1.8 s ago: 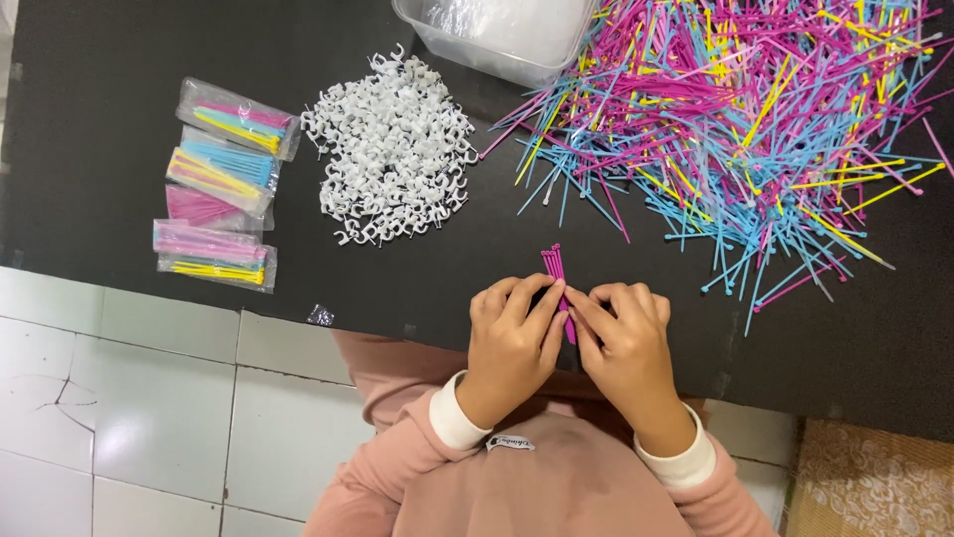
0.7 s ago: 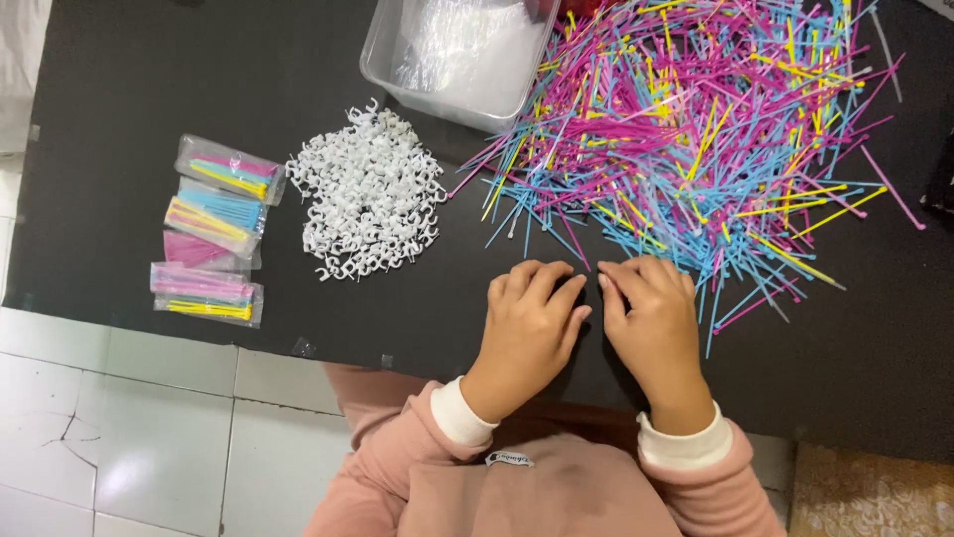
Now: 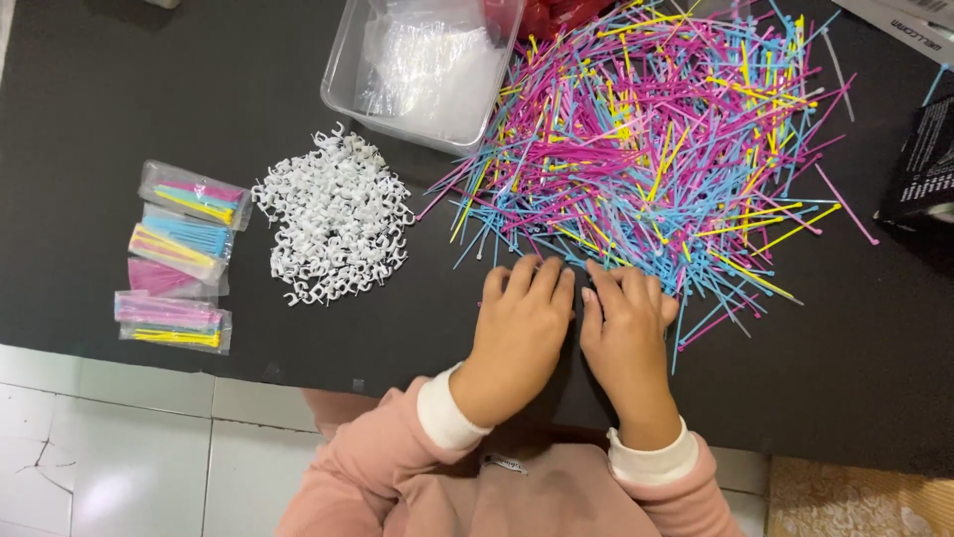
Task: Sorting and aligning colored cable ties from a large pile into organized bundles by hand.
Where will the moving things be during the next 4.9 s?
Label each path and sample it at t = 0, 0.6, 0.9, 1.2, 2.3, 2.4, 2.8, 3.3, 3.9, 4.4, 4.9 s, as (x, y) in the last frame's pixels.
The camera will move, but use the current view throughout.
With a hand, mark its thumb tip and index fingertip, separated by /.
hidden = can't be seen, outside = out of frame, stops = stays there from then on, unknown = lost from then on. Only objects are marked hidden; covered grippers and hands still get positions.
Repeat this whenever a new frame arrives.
blue cable tie: hidden (587, 284) (594, 291) (599, 287) (630, 287) (630, 289) (630, 293) (630, 293) (625, 298) (541, 327) (511, 325)
left hand: (567, 311)/(569, 276) (570, 272)/(567, 273) (590, 283)/(587, 284) (573, 275)/(579, 272) (559, 280)/(561, 272) (560, 280)/(561, 275) (559, 276)/(558, 276) (558, 276)/(556, 278) (552, 270)/(553, 272) (505, 278)/(502, 278) (486, 294)/(482, 285)
right hand: (587, 290)/(589, 266) (592, 293)/(591, 284) (597, 293)/(597, 293) (605, 288)/(604, 292) (635, 294)/(629, 277) (634, 296)/(635, 282) (635, 297)/(635, 290) (636, 299)/(638, 294) (628, 300)/(626, 300) (546, 332)/(547, 329) (512, 326)/(521, 320)

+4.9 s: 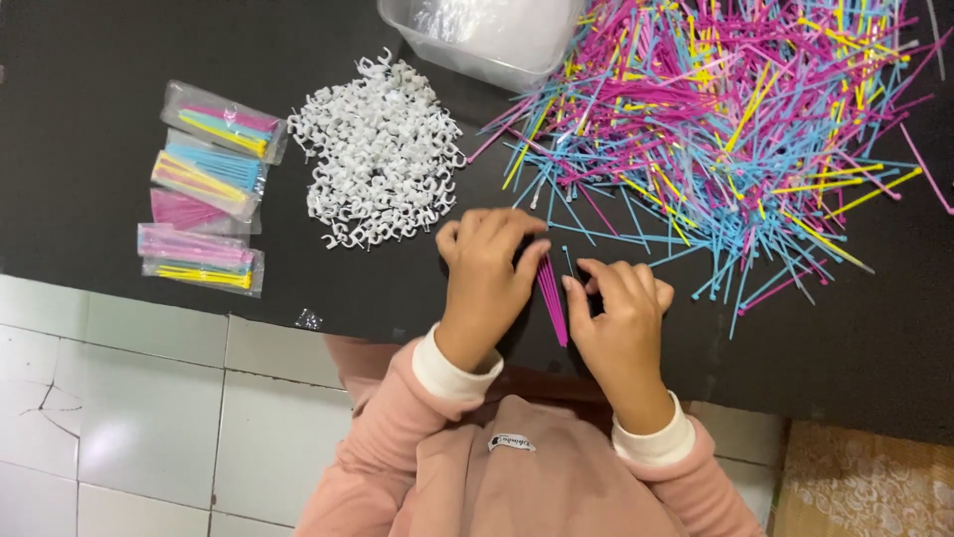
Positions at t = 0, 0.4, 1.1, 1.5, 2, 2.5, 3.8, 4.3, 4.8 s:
blue cable tie: (572, 276) (568, 277) (567, 276) (566, 272) (567, 269) (571, 265) (560, 303) stops
blue cable tie: hidden hidden hidden hidden hidden hidden (586, 233) (587, 236) (586, 276)
left hand: (546, 242)/(543, 232) (546, 280)/(534, 271) (542, 281)/(534, 274) (540, 281)/(535, 276) (543, 290)/(545, 277) (544, 288)/(544, 274) (545, 287)/(549, 268) (548, 281)/(547, 263) (557, 271)/(559, 247)
right hand: (568, 279)/(579, 272) (572, 287)/(574, 286) (569, 285)/(578, 293) (566, 278)/(578, 287) (571, 272)/(578, 287) (572, 272)/(581, 278) (591, 246)/(593, 226) (592, 240)/(600, 249) (601, 280)/(602, 290)

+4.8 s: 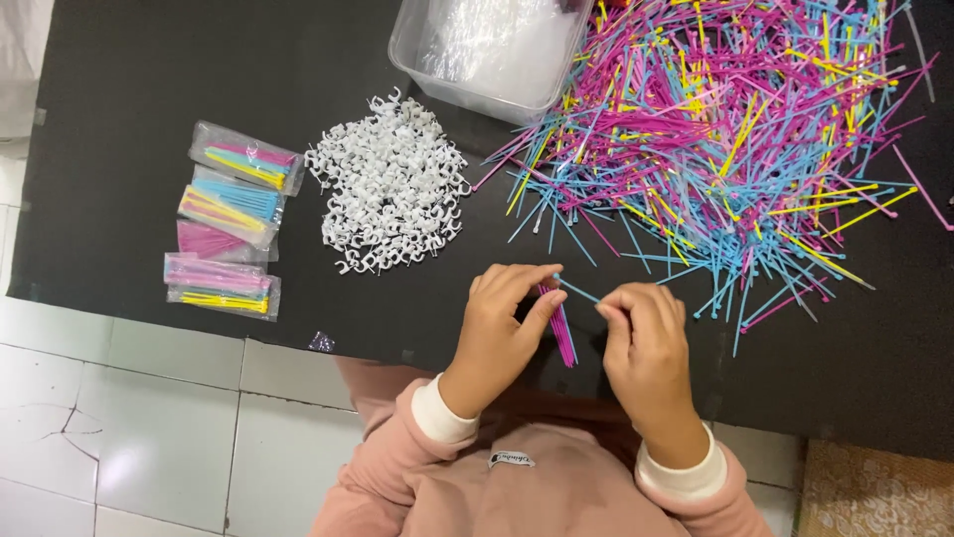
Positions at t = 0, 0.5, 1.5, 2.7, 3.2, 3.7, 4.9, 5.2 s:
blue cable tie: (590, 298) (594, 309) (573, 316) stops
blue cable tie: hidden hidden (576, 239) (585, 215) (590, 289) (589, 292) (572, 314) (572, 314)
left hand: (561, 294)/(563, 271) (585, 272)/(588, 266) (543, 207)/(542, 205) (565, 210)/(571, 204) (573, 267)/(579, 264) (581, 269)/(577, 270) (550, 201)/(548, 201) (532, 181)/(536, 181)
right hand: (605, 302)/(605, 312) (601, 321)/(599, 318) (600, 268)/(600, 266) (600, 219)/(596, 215) (592, 297)/(593, 296) (591, 299)/(594, 300) (591, 269)/(593, 269) (586, 202)/(586, 197)

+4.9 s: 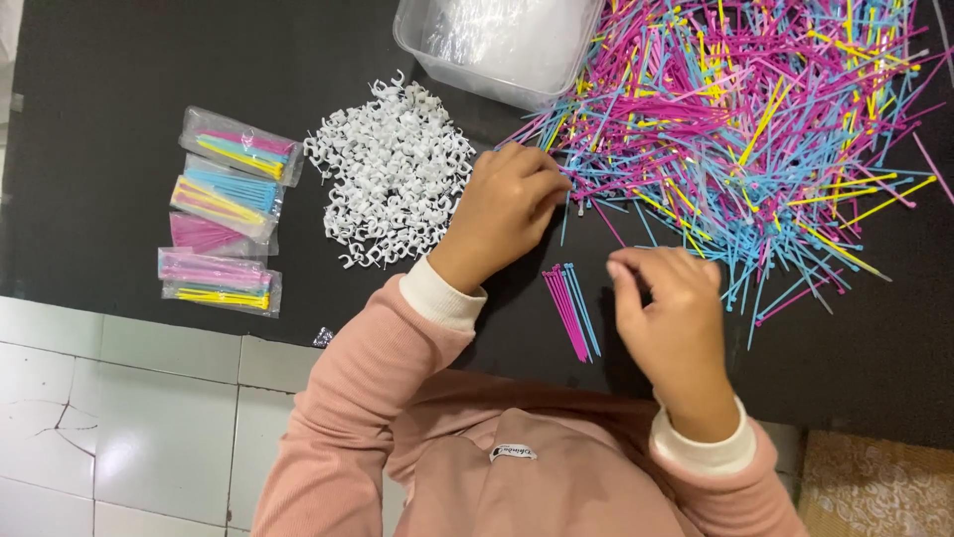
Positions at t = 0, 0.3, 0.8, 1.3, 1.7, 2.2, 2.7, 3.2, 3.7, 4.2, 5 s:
blue cable tie: hidden hidden hidden (590, 169) (594, 164) (593, 177) (594, 206) (597, 283) (594, 282) (580, 299) (585, 308)
left hand: (566, 193)/(564, 193) (546, 171)/(551, 171) (547, 172)/(553, 169) (572, 175)/(579, 158) (566, 170)/(577, 158) (574, 178)/(587, 170) (584, 202)/(596, 193) (590, 268)/(590, 264) (587, 254)/(585, 250) (586, 257)/(582, 252) (553, 206)/(543, 200)
right hand: (609, 264)/(612, 264) (603, 194)/(604, 189) (603, 178)/(604, 173) (612, 170)/(611, 174) (617, 166)/(617, 160) (606, 181)/(603, 177) (607, 215)/(604, 210) (602, 294)/(603, 290) (598, 292)/(599, 293) (583, 296)/(585, 296) (572, 202)/(570, 197)

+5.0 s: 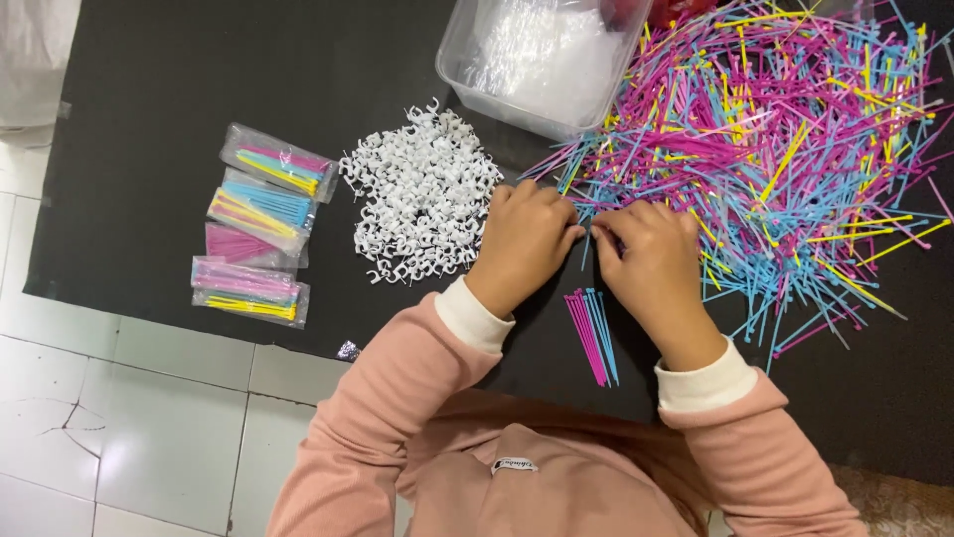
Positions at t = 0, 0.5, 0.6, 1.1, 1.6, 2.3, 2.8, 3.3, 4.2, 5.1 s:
blue cable tie: hidden hidden (598, 211) (600, 205) (614, 211) (612, 221) (606, 217) (636, 265) (620, 310) (625, 310)
left hand: (578, 233)/(568, 227) (585, 218)/(576, 220) (590, 217)/(581, 217) (590, 204)/(584, 204) (601, 221)/(610, 220) (607, 214)/(618, 204) (602, 210)/(611, 203) (625, 244)/(629, 239) (622, 296)/(615, 291) (619, 281)/(613, 278)
right hand: (596, 230)/(595, 225) (601, 215)/(602, 212) (606, 210)/(606, 207) (612, 206)/(607, 204) (624, 207)/(618, 210) (612, 232)/(598, 237) (607, 225)/(594, 223) (645, 276)/(640, 258) (628, 327)/(622, 323) (633, 323)/(630, 317)

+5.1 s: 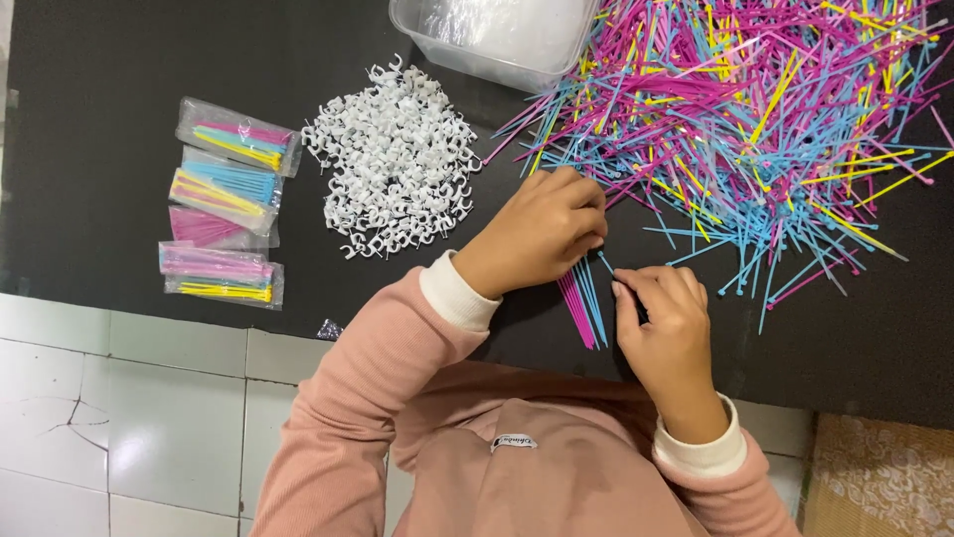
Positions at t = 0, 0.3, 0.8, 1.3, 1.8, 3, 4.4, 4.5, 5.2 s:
blue cable tie: (610, 270) (606, 269) (590, 292) (585, 291) (596, 299) stops
yellow cable tie: hidden hidden hidden hidden hidden hidden (706, 170) (701, 177) (683, 163)
left hand: (601, 239)/(594, 236) (597, 242)/(586, 238) (589, 239)/(565, 245) (594, 244)/(565, 249) (565, 172)/(544, 188) (641, 115)/(623, 118) (685, 159)/(693, 156) (685, 159)/(694, 159) (684, 165)/(689, 164)
right hand: (618, 282)/(615, 277) (614, 282)/(612, 278) (597, 287)/(594, 280) (592, 289)/(589, 282) (619, 259)/(617, 251) (753, 136)/(753, 126) (700, 167)/(706, 164) (695, 171)/(699, 169) (738, 153)/(730, 144)

